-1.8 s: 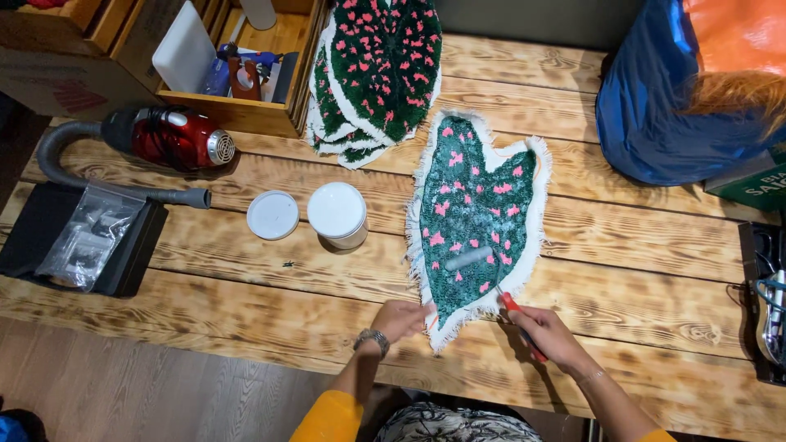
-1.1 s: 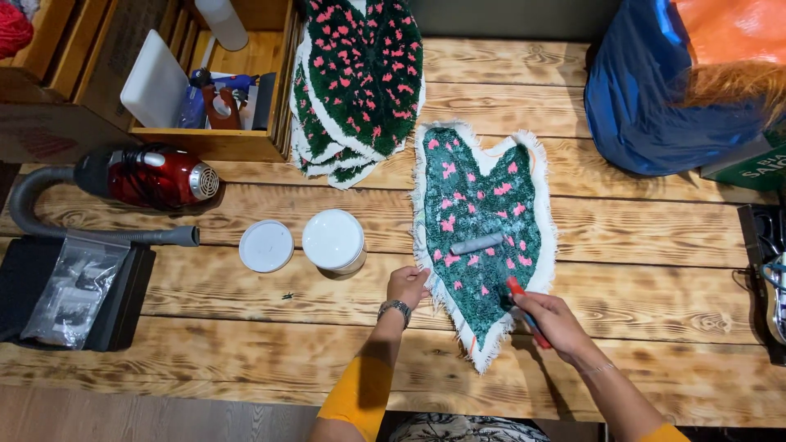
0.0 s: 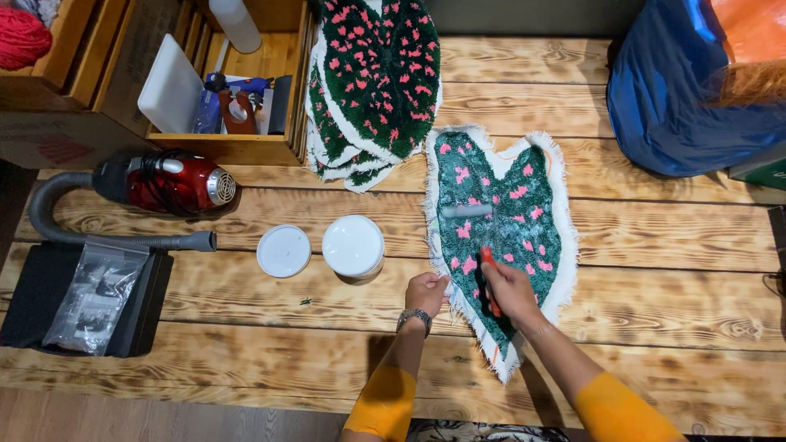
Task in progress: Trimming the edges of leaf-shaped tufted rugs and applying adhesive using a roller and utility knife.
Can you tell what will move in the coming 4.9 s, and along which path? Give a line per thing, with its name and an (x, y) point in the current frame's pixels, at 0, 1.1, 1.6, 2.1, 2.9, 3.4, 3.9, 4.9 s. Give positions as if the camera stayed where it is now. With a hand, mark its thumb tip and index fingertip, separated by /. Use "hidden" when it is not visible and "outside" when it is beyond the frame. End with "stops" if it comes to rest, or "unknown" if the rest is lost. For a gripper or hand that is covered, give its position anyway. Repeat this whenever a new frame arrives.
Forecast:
small paint roller with red handle: (486, 252) (474, 214) (485, 234) (508, 266) (525, 279) (558, 380) (554, 345) (552, 356)
left hand: (448, 277)/(444, 282) (449, 277)/(447, 285) (448, 277)/(445, 283) (447, 277)/(444, 282) (445, 268)/(443, 271) (446, 265)/(443, 266) (461, 296)/(458, 300) (456, 304)/(455, 304)
right hand: (485, 264)/(483, 283) (470, 226)/(464, 236) (483, 246)/(478, 261) (506, 281)/(500, 292) (523, 294)/(520, 309) (564, 404)/(550, 405) (565, 366)/(553, 372) (572, 375)/(562, 381)

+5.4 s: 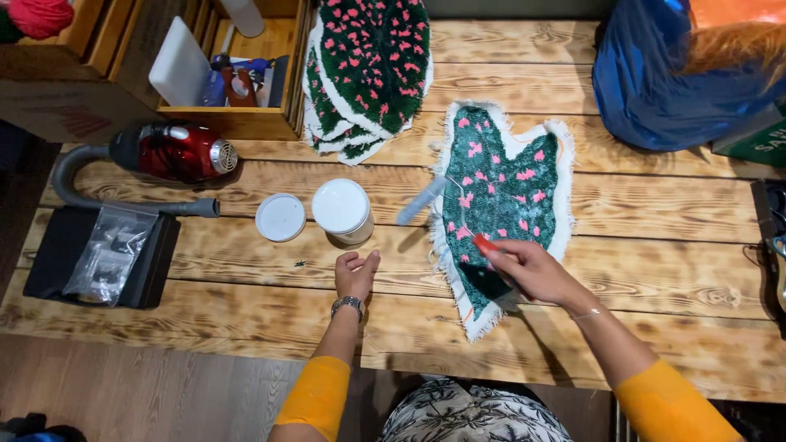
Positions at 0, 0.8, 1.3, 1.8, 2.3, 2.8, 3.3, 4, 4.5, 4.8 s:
small paint roller with red handle: (476, 239) (387, 215) (397, 212) (416, 218) (555, 199) (545, 171) (546, 152) (542, 133) (554, 151) (554, 158)
left hand: (377, 253)/(360, 254) (387, 260)/(362, 253) (387, 261)/(363, 252) (386, 258)/(366, 252) (424, 234)/(417, 235) (420, 216)/(422, 220) (419, 211)/(423, 219) (416, 209)/(422, 219) (420, 201)/(426, 214) (435, 168)/(430, 175)
right hand: (491, 255)/(479, 255) (398, 235)/(402, 223) (413, 218)/(403, 236) (439, 224)/(419, 245) (562, 211)/(542, 223) (551, 181)/(556, 186) (549, 164)/(554, 175) (545, 142)/(552, 151) (559, 162)/(563, 170) (559, 169)/(563, 176)

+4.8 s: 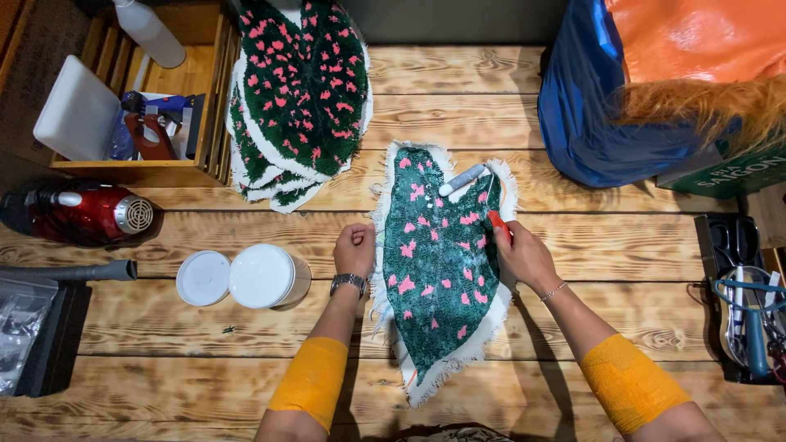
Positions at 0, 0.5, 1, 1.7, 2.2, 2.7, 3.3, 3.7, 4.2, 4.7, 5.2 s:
small paint roller with red handle: (493, 216) (491, 210) (503, 238) (473, 234) (478, 230) (462, 243) (453, 245) (475, 259) (484, 264) (514, 245) (519, 240)
left hand: (371, 226)/(367, 231) (384, 206)/(377, 206) (376, 223)/(370, 228) (374, 228)/(375, 234) (375, 229)/(377, 234) (375, 232)/(376, 235) stops
right hand: (497, 230)/(504, 233) (494, 225)/(500, 228) (508, 252)/(512, 255) (480, 249)/(486, 253) (484, 246)/(487, 249) (469, 258)/(472, 264) (457, 260)/(462, 261) (482, 272)/(486, 275) (492, 280)/(495, 282) (523, 255)/(528, 256) (528, 250)/(534, 256)

